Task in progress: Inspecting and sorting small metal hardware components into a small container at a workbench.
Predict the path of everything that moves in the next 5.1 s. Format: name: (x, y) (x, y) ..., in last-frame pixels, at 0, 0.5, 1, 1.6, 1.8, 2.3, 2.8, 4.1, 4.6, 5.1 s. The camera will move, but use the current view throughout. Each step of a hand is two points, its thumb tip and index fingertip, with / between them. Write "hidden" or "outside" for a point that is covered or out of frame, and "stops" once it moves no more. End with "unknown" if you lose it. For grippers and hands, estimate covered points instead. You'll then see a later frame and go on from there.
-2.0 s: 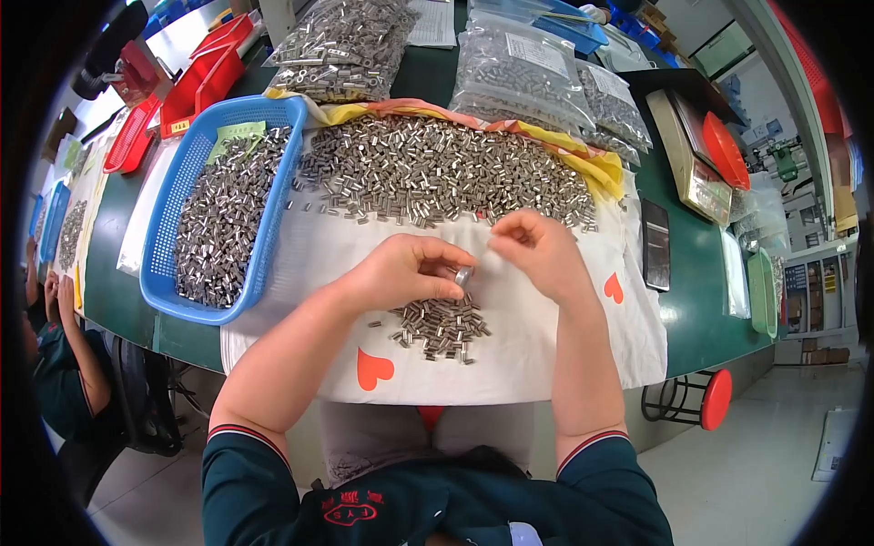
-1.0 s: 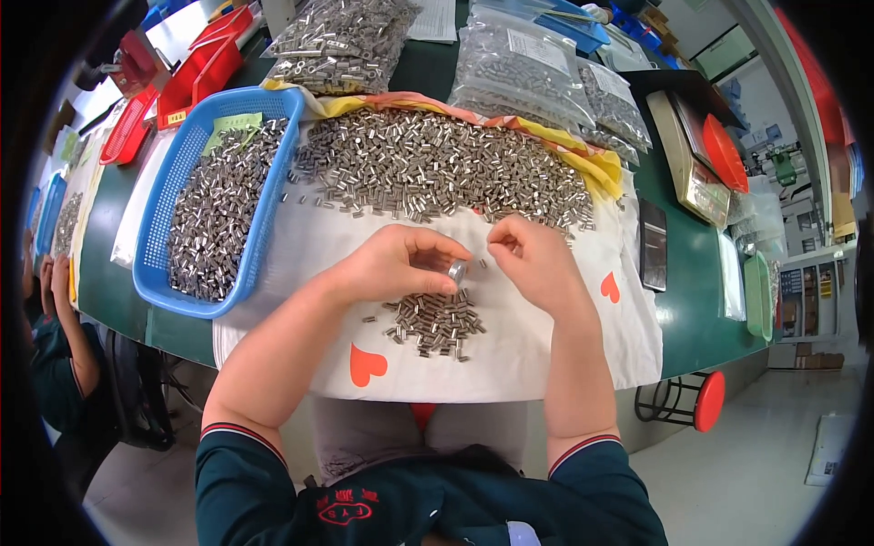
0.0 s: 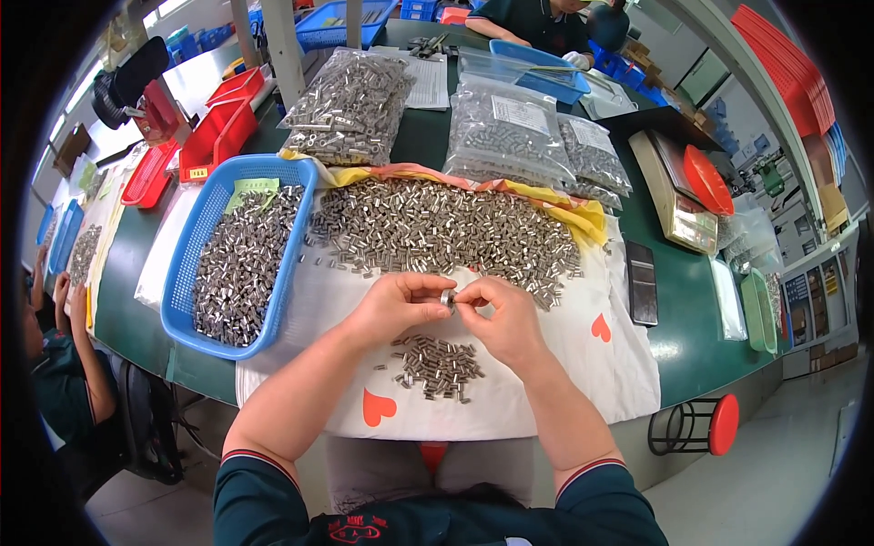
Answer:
silver ring gauge: (447, 298) (449, 304) (453, 321) (449, 296) (450, 297) (450, 300) (452, 312) (449, 299) (454, 333) (453, 315)
left hand: (446, 311)/(453, 286) (448, 319)/(455, 295) (451, 340)/(462, 316) (446, 309)/(455, 286) (446, 308)/(455, 284) (448, 314)/(454, 290) (453, 326)/(459, 300) (448, 312)/(451, 288) (451, 350)/(462, 322) (448, 335)/(460, 309)
right hand: (463, 306)/(463, 299) (461, 313)/(466, 304) (507, 287)/(504, 284) (483, 293)/(485, 292) (470, 302)/(468, 296) (465, 308)/(464, 302) (473, 303)/(472, 295) (464, 304)/(460, 296) (512, 278)/(513, 272) (501, 289)/(502, 288)

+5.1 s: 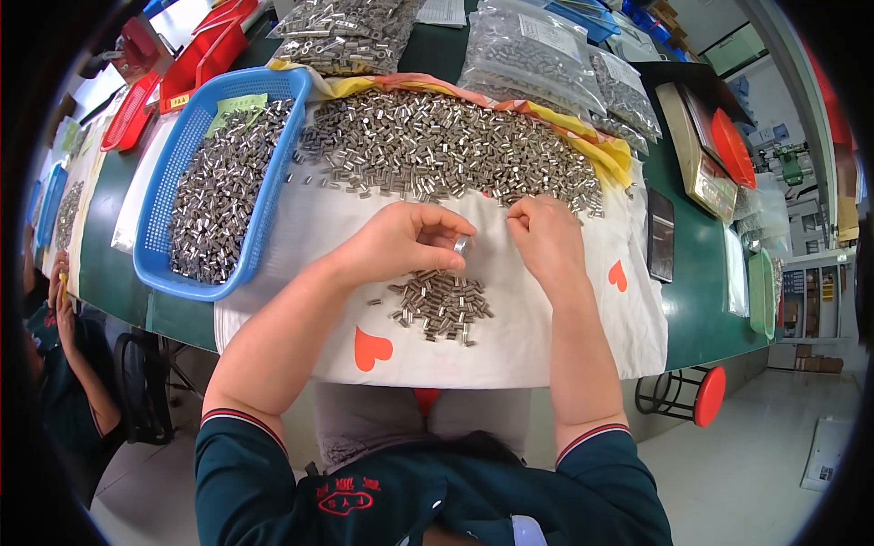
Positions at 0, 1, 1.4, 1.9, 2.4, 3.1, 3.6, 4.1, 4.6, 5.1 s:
silver ring gauge: (462, 244) (460, 241) (442, 261) (468, 280) (466, 278) (463, 231) (458, 234) (461, 242) (467, 280) (465, 234)
small metal sleeve: hidden hidden hidden hidden hidden (484, 215) (465, 236) (469, 243) hidden hidden
small metal sleeve: hidden hidden hidden hidden hidden hidden hidden hidden (497, 223) (474, 235)
left hand: (455, 266)/(469, 238) (460, 256)/(467, 228) (443, 279)/(451, 251) (459, 302)/(472, 271) (458, 299)/(472, 270) (454, 253)/(469, 222) (455, 254)/(465, 223) (462, 257)/(469, 229) (459, 296)/(473, 268) (459, 254)/(470, 220)
right hand: (514, 220)/(515, 218) (479, 247)/(481, 235) outside/(427, 540) (562, 258)/(561, 248) (516, 217)/(520, 214) (491, 224)/(491, 216) (473, 246)/(476, 238) (481, 247)/(484, 236) (509, 229)/(512, 227) (482, 246)/(486, 243)

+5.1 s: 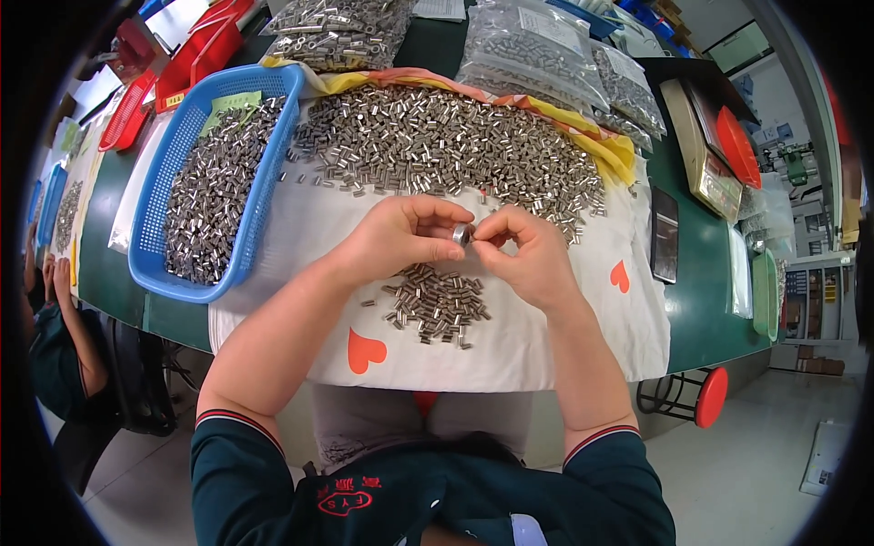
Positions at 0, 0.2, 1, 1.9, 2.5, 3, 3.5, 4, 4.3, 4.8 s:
silver ring gauge: (462, 233) (462, 236) (468, 260) (462, 231) (474, 272) (471, 265) (462, 228) (462, 231) (466, 267) (462, 239)
left hand: (455, 254)/(467, 219) (455, 255)/(468, 223) (463, 282)/(474, 251) (460, 247)/(468, 219) (466, 287)/(476, 256) (466, 288)/(479, 258) (459, 244)/(469, 215) (460, 245)/(466, 218) (458, 283)/(472, 251) (456, 262)/(470, 231)
right hand: (479, 245)/(483, 243) (478, 247)/(479, 243) (500, 219)/(502, 212) (479, 242)/(477, 234) (501, 214)/(501, 207) (490, 214)/(491, 202) (479, 238)/(479, 229) (478, 241)/(480, 232) (510, 225)/(511, 216) (508, 226)/(509, 221)

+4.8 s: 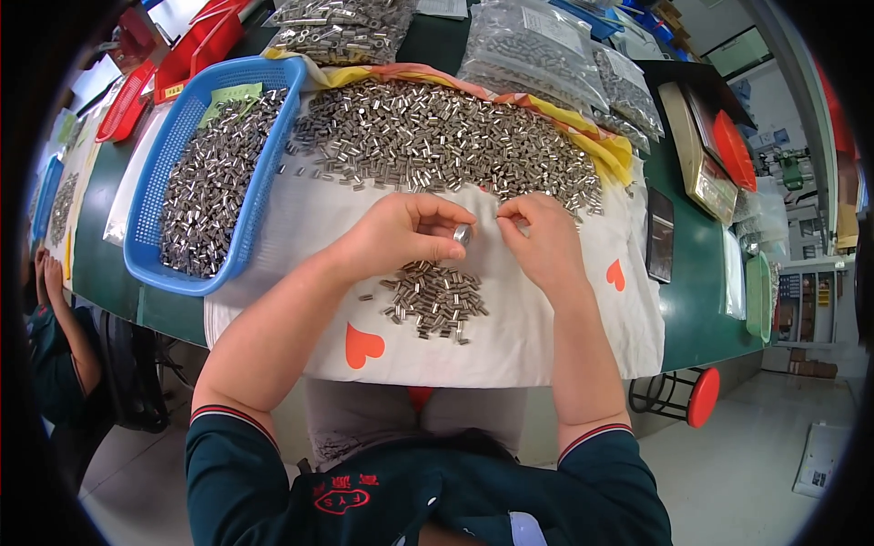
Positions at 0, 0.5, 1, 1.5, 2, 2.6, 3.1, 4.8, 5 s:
silver ring gauge: (462, 235) (464, 229) (455, 245) (460, 256) (460, 230) (456, 230) (461, 247) (460, 228) (462, 241)
left hand: (456, 258)/(470, 227) (459, 246)/(467, 218) (457, 264)/(464, 236) (456, 276)/(467, 248) (457, 246)/(466, 218) (456, 244)/(462, 217) (461, 263)/(469, 234) (457, 244)/(467, 216) (460, 258)/(469, 229)
right hand: (507, 223)/(508, 218) (477, 240)/(480, 234) (486, 237)/(489, 227) (506, 216)/(504, 211) (486, 232)/(484, 226) (475, 241)/(477, 235) (485, 238)/(486, 226) (478, 243)/(482, 232) (487, 237)/(487, 226)

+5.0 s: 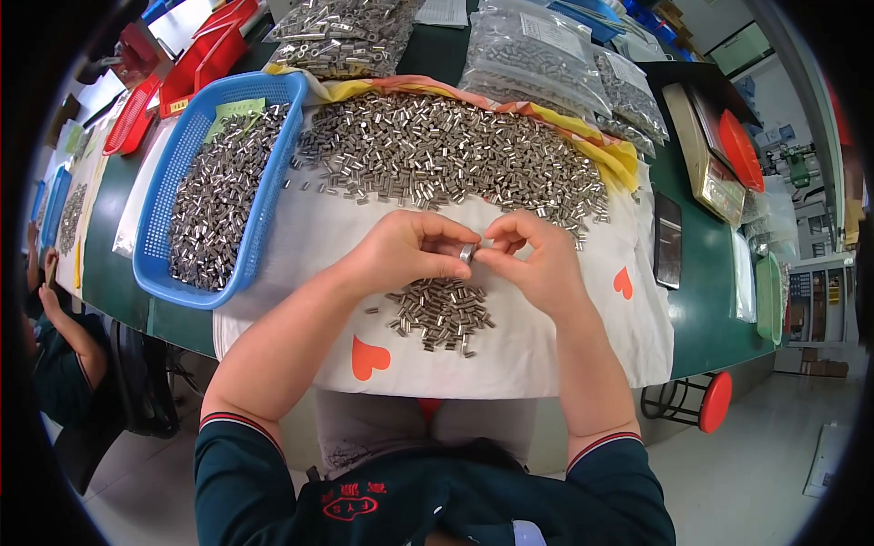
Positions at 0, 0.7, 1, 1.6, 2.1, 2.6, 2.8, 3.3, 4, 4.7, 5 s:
small metal sleeve: hidden hidden (492, 228) (475, 244) hidden hidden hidden hidden hidden hidden hidden
small metal sleeve: hidden hidden hidden hidden hidden (492, 226) (475, 242) (475, 249) hidden hidden hidden
right hand: (492, 248)/(492, 237) (518, 228)/(522, 225) (503, 236)/(503, 229) (485, 252)/(485, 243) (523, 222)/(525, 217) (505, 231)/(505, 227) (486, 251)/(486, 243) (485, 254)/(488, 241) (501, 229)/(501, 226) (483, 250)/(484, 243) (483, 252)/(485, 244)

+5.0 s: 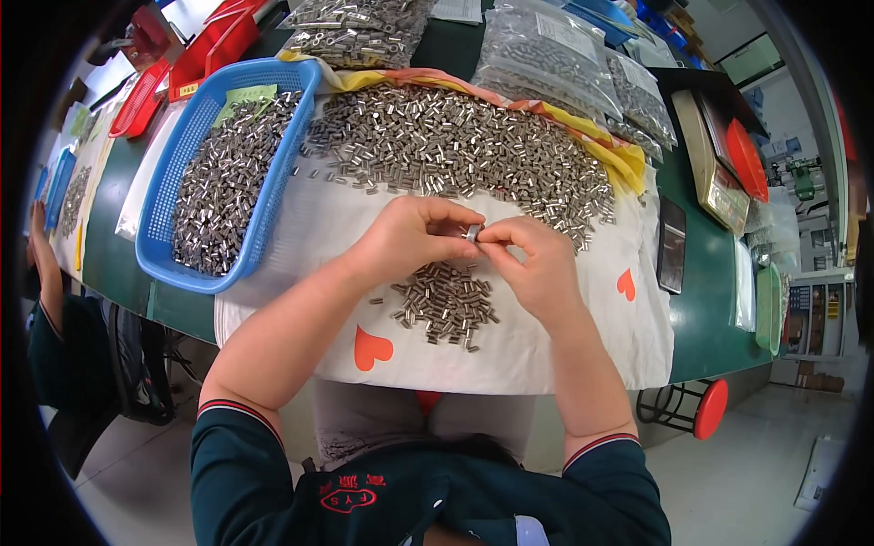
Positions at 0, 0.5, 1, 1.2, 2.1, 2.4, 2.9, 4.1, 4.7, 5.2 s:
silver ring gauge: (472, 233) (475, 248) (473, 231) (473, 233) (472, 250) (471, 231) (473, 232) (473, 234) (479, 263) (474, 230)
small metal sleeve: hidden (526, 219) (480, 236) (479, 237) hidden hidden hidden hidden hidden hidden
small metal sleeve: hidden hidden hidden hidden hidden hidden hidden hidden (518, 215) (487, 229)
left hand: (470, 251)/(477, 224) (468, 268)/(479, 240) (470, 246)/(477, 220) (471, 248)/(478, 222) (466, 271)/(479, 244) (469, 247)/(478, 220) (472, 251)/(478, 224) (471, 249)/(477, 222) (476, 279)/(484, 251) (471, 251)/(482, 223)
right hand: (489, 248)/(492, 240) (528, 226)/(533, 220) (490, 244)/(490, 237) (488, 246)/(489, 239) (526, 235)/(526, 232) (495, 241)/(495, 233) (492, 242)/(493, 233) (489, 245)/(489, 238) (520, 230)/(521, 223) (500, 237)/(504, 233)

